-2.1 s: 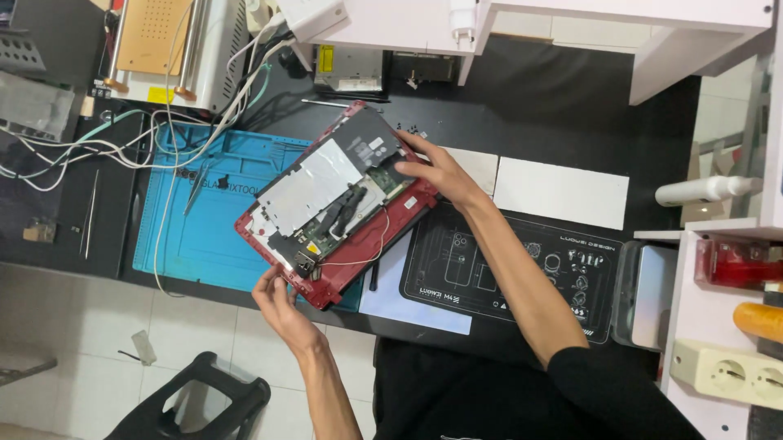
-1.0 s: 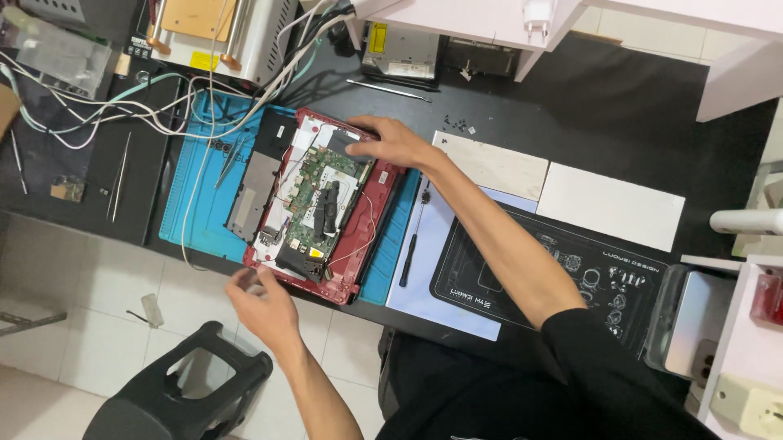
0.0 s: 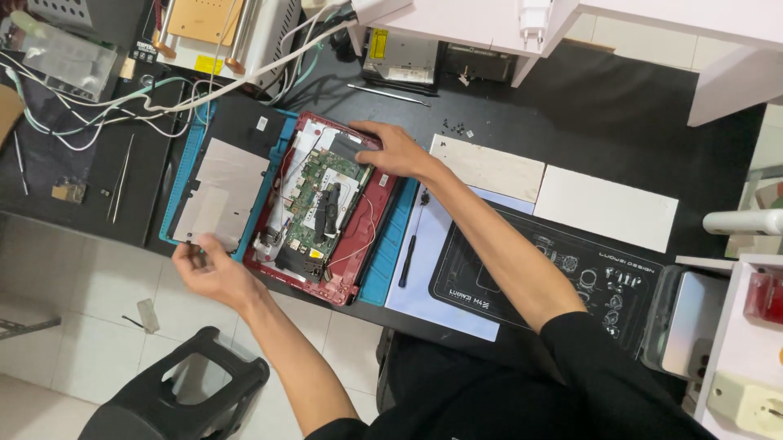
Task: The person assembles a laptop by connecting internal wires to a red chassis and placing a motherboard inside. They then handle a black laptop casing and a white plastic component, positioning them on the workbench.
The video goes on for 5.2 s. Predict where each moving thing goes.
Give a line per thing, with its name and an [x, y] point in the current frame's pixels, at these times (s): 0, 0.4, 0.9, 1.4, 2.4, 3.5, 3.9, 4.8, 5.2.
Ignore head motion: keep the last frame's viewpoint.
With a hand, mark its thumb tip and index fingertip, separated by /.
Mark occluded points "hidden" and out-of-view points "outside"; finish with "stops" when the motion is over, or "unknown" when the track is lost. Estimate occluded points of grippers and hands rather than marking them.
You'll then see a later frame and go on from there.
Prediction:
red laptop chassis with motherboard: [322, 208] [324, 208] [338, 211] [332, 209] [334, 211] [314, 207] [311, 209] [310, 222] [285, 243]
black and silver keyboard panel: [229, 177] [233, 189] [299, 202] [283, 198] [286, 202] [357, 193] [352, 194] [359, 187] [377, 145]
left hand: [202, 236]/[194, 237] [214, 258]/[202, 260] [266, 256]/[250, 256] [258, 254]/[240, 256] [265, 264]/[235, 259] [283, 280]/[271, 275] [265, 286]/[268, 275] [270, 285]/[273, 274] [237, 310]/[239, 297]
right hand: [360, 161]/[352, 124] [363, 153]/[353, 124] [362, 144]/[352, 122] [361, 150]/[352, 125] [364, 129]/[359, 116] [392, 133]/[387, 126] [386, 136]/[381, 133] [398, 129]/[392, 122] [431, 92]/[420, 90]

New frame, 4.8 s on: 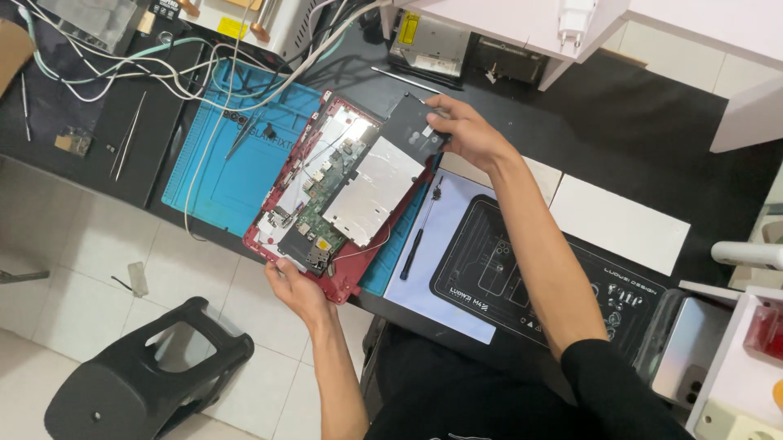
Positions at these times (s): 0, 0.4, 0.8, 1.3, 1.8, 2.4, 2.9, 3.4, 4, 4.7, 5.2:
red laptop chassis with motherboard: [325, 202] [298, 221] [221, 270] [217, 267] [319, 199] [326, 186] [322, 185] [327, 185] [349, 192] stops
black and silver keyboard panel: [385, 171] [406, 130] [389, 145] [339, 182] hidden hidden hidden hidden hidden hidden hidden
left hand: [279, 261]/[282, 250] [243, 283]/[246, 270] [180, 350]/[179, 336] [173, 349]/[171, 332] [256, 261]/[259, 246] [285, 251]/[265, 246] [282, 257]/[274, 254] [293, 259]/[275, 257] [478, 265]/[475, 241] [488, 265]/[477, 233] [626, 317]/[637, 273]
right hand: [427, 117]/[421, 110] [466, 82]/[455, 79] [439, 96]/[431, 91] [368, 131]/[365, 112] [376, 119]/[370, 125] [377, 121]/[372, 105] [382, 123]/[374, 110] [384, 121]/[377, 108] [598, 316]/[632, 302] [595, 323]/[635, 305] [626, 291]/[604, 257]

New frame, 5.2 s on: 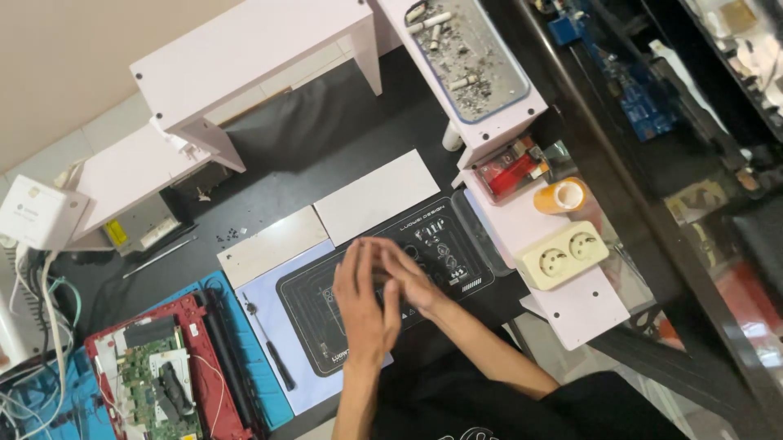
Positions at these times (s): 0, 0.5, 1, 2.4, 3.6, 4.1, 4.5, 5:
black laptop casing with blue battery: [722, 73] [722, 73] [722, 73] [695, 5] [668, 8] [656, 17] [669, 16] [474, 79]
left hand: [387, 277]/[360, 247] [346, 178]/[340, 183] outside outside outside outside outside [242, 13]/[252, 36]
right hand: [387, 253]/[365, 241] [554, 268]/[516, 219] [734, 164]/[758, 134] [714, 128]/[725, 117] [686, 135]/[745, 98] [691, 141]/[755, 100] [702, 156]/[778, 103] [589, 197]/[639, 117]

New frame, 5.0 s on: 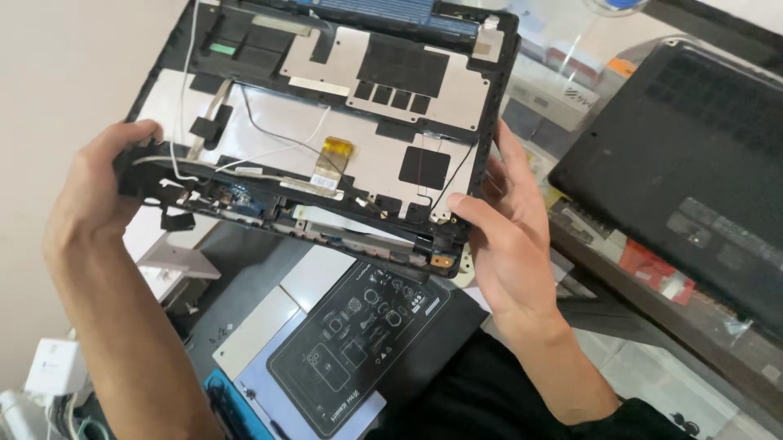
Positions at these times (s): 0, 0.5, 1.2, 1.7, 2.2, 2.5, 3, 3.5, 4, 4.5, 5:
black laptop casing with blue battery: [324, 128] [216, 256] [283, 322] [297, 314] [302, 312] [306, 312] [299, 306] stops
left hand: [138, 125]/[156, 139] [74, 359]/[93, 342] [220, 417]/[215, 400] [243, 409]/[237, 401] [239, 403]/[247, 399] [229, 403]/[251, 398] outside outside outside outside outside
right hand: [453, 203]/[485, 118] [341, 291]/[342, 204] [363, 295]/[344, 250] [371, 281]/[350, 242] [358, 279]/[351, 237] [350, 278]/[352, 241] [234, 361]/[221, 313] outside/[84, 438] outside/[134, 425] outside/[135, 430] outside/[124, 434]

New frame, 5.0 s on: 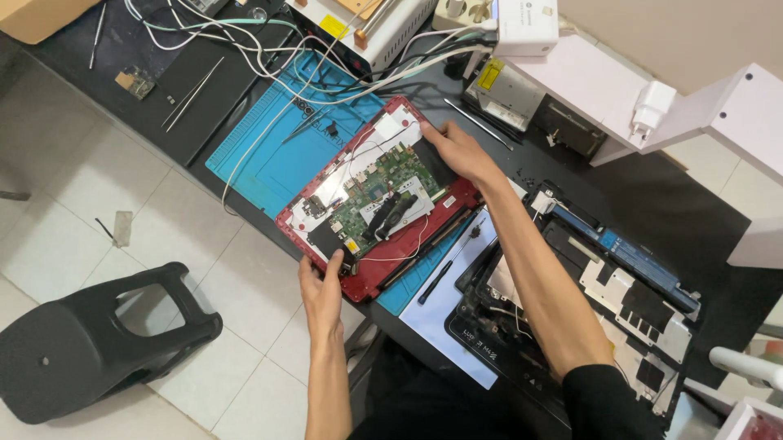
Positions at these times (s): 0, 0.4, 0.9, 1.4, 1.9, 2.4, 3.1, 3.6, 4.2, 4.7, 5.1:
red laptop chassis with motherboard: [377, 199] [378, 201] [378, 199] [422, 194] [554, 240] outside outside outside outside outside outside
Acer laptop screen lid: [423, 249] [414, 256] [411, 257] [433, 267] [531, 320] [672, 411] outside outside outside outside outside
left hand: [339, 254]/[320, 248] [316, 244]/[310, 230] [313, 247]/[294, 223] [328, 236]/[324, 191] [446, 236]/[448, 193] [682, 259]/[692, 203] outside outside outside outside outside
right hand: [425, 125]/[434, 142] [431, 136]/[447, 134] [442, 139]/[443, 134] [504, 153]/[505, 129] [663, 247]/[672, 212] outside outside outside outside outside outside

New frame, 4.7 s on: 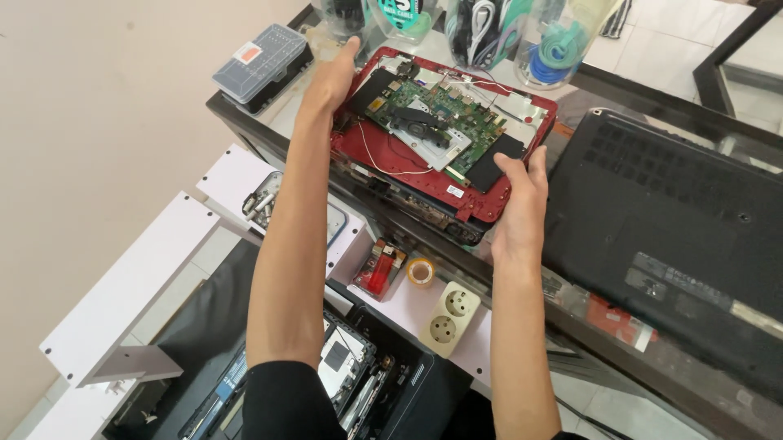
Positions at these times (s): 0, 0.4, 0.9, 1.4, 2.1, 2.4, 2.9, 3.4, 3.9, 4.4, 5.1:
red laptop chassis with motherboard: [431, 132] [437, 126] [444, 125] [445, 122] [449, 130] [452, 131] [446, 135] [361, 185] stops
Acer laptop screen lid: [401, 200] [406, 196] [412, 197] [417, 192] [418, 200] [421, 200] [416, 203] [397, 186] stops
black laptop casing with blue battery: [336, 373] [336, 373] [336, 373] [336, 373] [336, 373] [336, 373] [336, 373] [336, 373] [279, 436] [295, 427] [298, 425]
left hand: [353, 36]/[349, 51] [364, 34]/[350, 60] [365, 30]/[357, 46] [341, 66]/[329, 79] [336, 60]/[336, 81] [343, 65]/[342, 86] [335, 63]/[336, 85] [253, 133]/[259, 157] outside outside outside
right hand: [505, 156]/[518, 130] [497, 156]/[539, 140] [496, 159]/[551, 139] [498, 168]/[553, 142] [507, 177]/[551, 151] [509, 180]/[552, 155] [502, 184]/[544, 155] [433, 221]/[436, 198] [352, 368]/[353, 328] [373, 356]/[370, 333] [371, 352]/[366, 329]

